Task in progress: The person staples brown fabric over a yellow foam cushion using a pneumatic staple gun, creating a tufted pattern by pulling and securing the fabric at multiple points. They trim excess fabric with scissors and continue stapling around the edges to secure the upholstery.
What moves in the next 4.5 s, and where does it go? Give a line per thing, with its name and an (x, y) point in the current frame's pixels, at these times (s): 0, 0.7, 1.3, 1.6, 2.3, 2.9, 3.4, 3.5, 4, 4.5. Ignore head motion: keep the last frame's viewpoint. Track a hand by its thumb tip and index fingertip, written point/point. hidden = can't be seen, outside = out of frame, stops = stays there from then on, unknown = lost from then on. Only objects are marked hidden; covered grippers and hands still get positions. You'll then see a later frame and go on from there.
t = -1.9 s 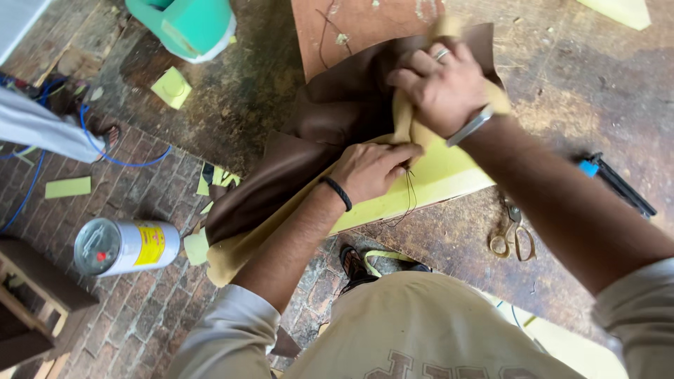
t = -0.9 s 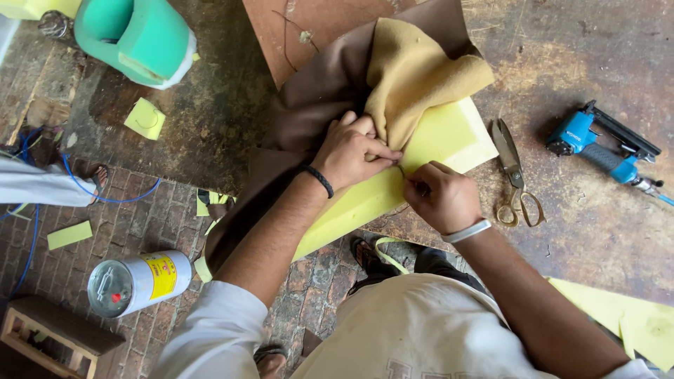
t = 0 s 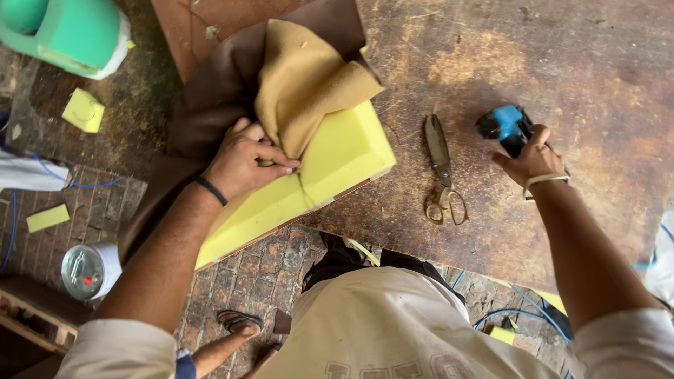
brown fabric with tan backing: (258, 95) (275, 107) (283, 108) (281, 104) (277, 105) (275, 103) (275, 104) (277, 106) (273, 102) (268, 103)
blue pneumatic staple gun: (514, 132) (311, 200) (306, 185) (298, 185) (320, 197) (331, 195) (326, 189) (326, 192) (325, 186) (360, 197)
dark tufting thread: (303, 189) (319, 181) (326, 192) (324, 193) (320, 191) stops
left hand: (291, 173)/(292, 161) (309, 166)/(310, 161) (310, 169)/(308, 166) (309, 167)/(306, 160) (305, 161)/(303, 163) (305, 158)/(302, 160) (305, 162)/(288, 140) (305, 161)/(289, 141) (300, 159)/(289, 141) (290, 149)/(281, 136)
right hand: (502, 161)/(534, 139) (353, 224)/(375, 218) (339, 211)/(356, 215) (332, 216)/(338, 201) (345, 225)/(355, 230) (349, 227)/(363, 227) (339, 219)/(353, 226) (336, 218)/(352, 225) (335, 218)/(352, 223) (358, 224)/(374, 226)

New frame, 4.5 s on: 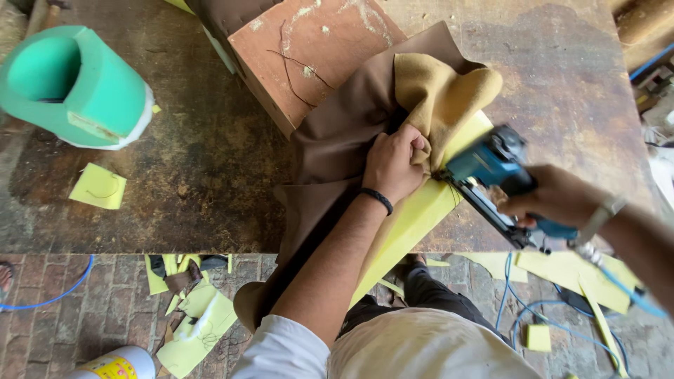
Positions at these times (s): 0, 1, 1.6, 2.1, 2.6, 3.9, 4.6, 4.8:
brown fabric with tan backing: (369, 132) (319, 154) (319, 154) (319, 154) (319, 154) (374, 158) (373, 201) (365, 213)
blue pneumatic staple gun: (505, 181) (532, 169) stops
brass-handled scissors: hidden (457, 181) (486, 200) (459, 231) (476, 194) (496, 196) stops
wooden frame with yellow foam cushion: (358, 121) (358, 121) (358, 121) (358, 121) (358, 121) (344, 91) (360, 99) (360, 99)
dark tufting thread: (454, 195) hidden (407, 200) (399, 200) (418, 229) hidden hidden hidden
left hand: (420, 160)/(420, 147) (419, 199)/(402, 192) (398, 192)/(401, 195) (391, 199)/(395, 199) (428, 232)/(419, 221) (386, 227)/(346, 204) (310, 214)/(297, 201) (345, 166)/(314, 106)
right hand: (500, 210)/(510, 208) (476, 204)/(475, 187) (503, 232)/(502, 242) (506, 235)/(504, 264) (483, 229)/(485, 240) (421, 134)/(417, 113) (455, 93)/(451, 62) (360, 135)/(350, 107)

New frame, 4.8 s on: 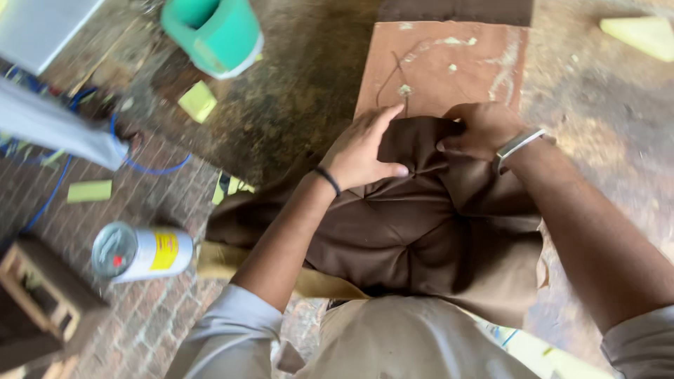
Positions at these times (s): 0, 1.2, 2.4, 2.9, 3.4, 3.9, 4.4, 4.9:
brown fabric with tan backing: (400, 216) (405, 218) (420, 215) (426, 221) (413, 226) (412, 224) (401, 216) (402, 210)
left hand: (405, 169)/(402, 106) (404, 153)/(401, 128) (476, 146)/(464, 134) (474, 143)/(456, 137) (459, 169)/(455, 144) (444, 172)/(432, 152) (444, 168)/(455, 133) (396, 139)/(390, 132)
right hand: (438, 148)/(445, 119) (450, 72)/(450, 89) (519, 67)/(541, 57) (532, 202)/(559, 188) (455, 191)/(471, 185) (465, 200)/(480, 195) (413, 208)/(438, 169) (410, 206)/(437, 178)

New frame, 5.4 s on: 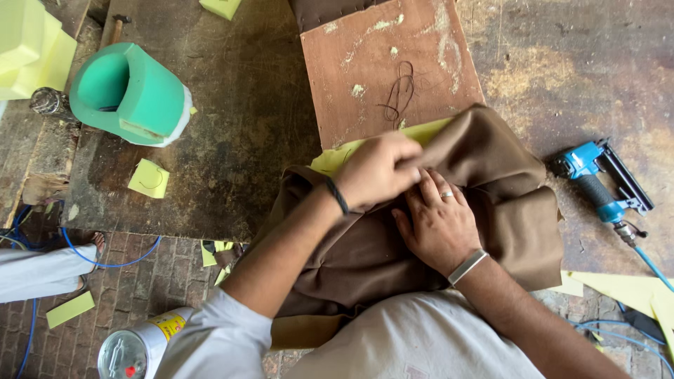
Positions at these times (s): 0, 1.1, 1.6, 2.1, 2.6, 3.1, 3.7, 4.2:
blue pneumatic staple gun: (600, 181) (600, 181) (600, 181) (586, 174) (632, 198) (468, 188) (484, 203) (465, 204)
dark tufting thread: hidden (400, 157) (394, 152) (384, 152) (394, 156) (405, 160) (399, 159) (393, 161)
left hand: (425, 170)/(422, 161) (400, 145)/(398, 145) (395, 141)/(395, 142) (377, 143)/(375, 139) (387, 151)/(383, 143) (414, 151)/(411, 150) (418, 151)/(418, 152) (419, 153)/(416, 156)
right hand: (400, 214)/(415, 189) (410, 177)/(419, 167) (513, 158)/(512, 155) (562, 202)/(595, 178) (604, 203)/(618, 209) (459, 208)/(463, 202) (478, 226)/(483, 221) (460, 224)/(470, 214)

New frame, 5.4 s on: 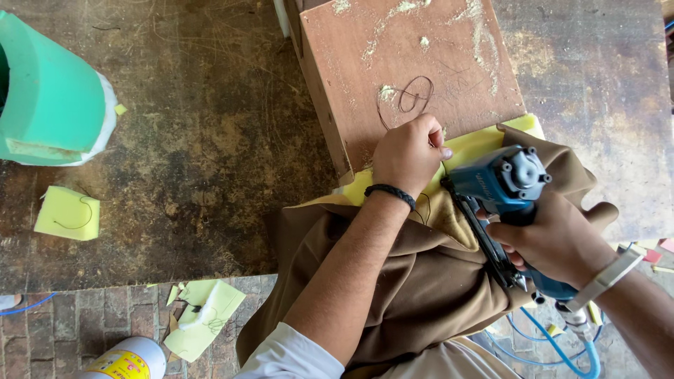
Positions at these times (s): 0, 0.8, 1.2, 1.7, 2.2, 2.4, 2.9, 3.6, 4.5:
brown fabric with tan backing: (427, 268) (424, 278) (427, 280) (431, 273) (440, 255) (426, 262) (434, 288) stops
blue pneumatic staple gun: (505, 211) (510, 210) (502, 202) (535, 211) (593, 170) (563, 167) (553, 173) stops
brass-handled scissors: (522, 172) (522, 172) (522, 172) (522, 172) (522, 172) (522, 172) (489, 170) (554, 205) (464, 74)
dark tufting thread: (442, 163) (439, 145) (439, 145) (439, 145) (439, 145) (439, 145) (439, 145) (393, 174) (258, 97)
left hand: (451, 151)/(436, 143) (433, 224)/(429, 217) (437, 224)/(424, 225) (433, 217)/(425, 220) (427, 199)/(415, 194) (450, 190)/(430, 162) (482, 229)/(495, 221) (372, 159)/(381, 159) (230, 93)/(213, 76)
right hand: (489, 231)/(495, 226) (498, 234)/(500, 227) (491, 228)/(507, 233) (520, 242)/(532, 235) (572, 185)/(577, 172) (531, 185)/(545, 154) (476, 195)/(484, 181) (540, 234)/(554, 209) (465, 114)/(482, 108)

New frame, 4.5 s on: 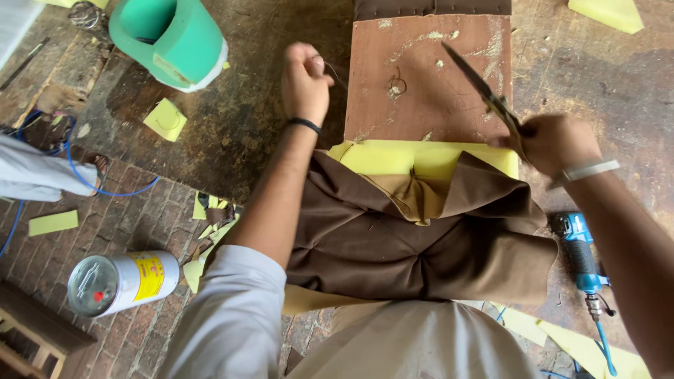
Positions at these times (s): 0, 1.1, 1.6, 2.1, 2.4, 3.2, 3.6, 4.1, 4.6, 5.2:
brown fabric with tan backing: (400, 237) (374, 221) (350, 225) (359, 204) (380, 184) (438, 170) (419, 177) (399, 189) (372, 190) (383, 194)
brass-handled scissors: (495, 103) (457, 81) stops
dark tufting thread: hidden hidden hidden hidden (332, 183) (355, 202) (291, 214) (300, 216) (300, 213) (306, 216)
left hand: (318, 65)/(313, 52) (255, 202)/(245, 207) (205, 230)/(199, 230) (231, 185)/(206, 141) (272, 138)/(267, 126) (336, 203)/(335, 206) (216, 221)/(223, 239) (262, 214)/(270, 226) (276, 219)/(276, 216) (296, 235)/(290, 231)
right hand: (494, 142)/(518, 147) (448, 166)/(452, 166) (348, 280)/(346, 248) (358, 204)/(345, 188) (405, 189)/(382, 177) (425, 195)/(391, 183) (340, 212)/(340, 200) (381, 277)/(415, 286) (296, 228)/(288, 214) (301, 232)/(296, 223)

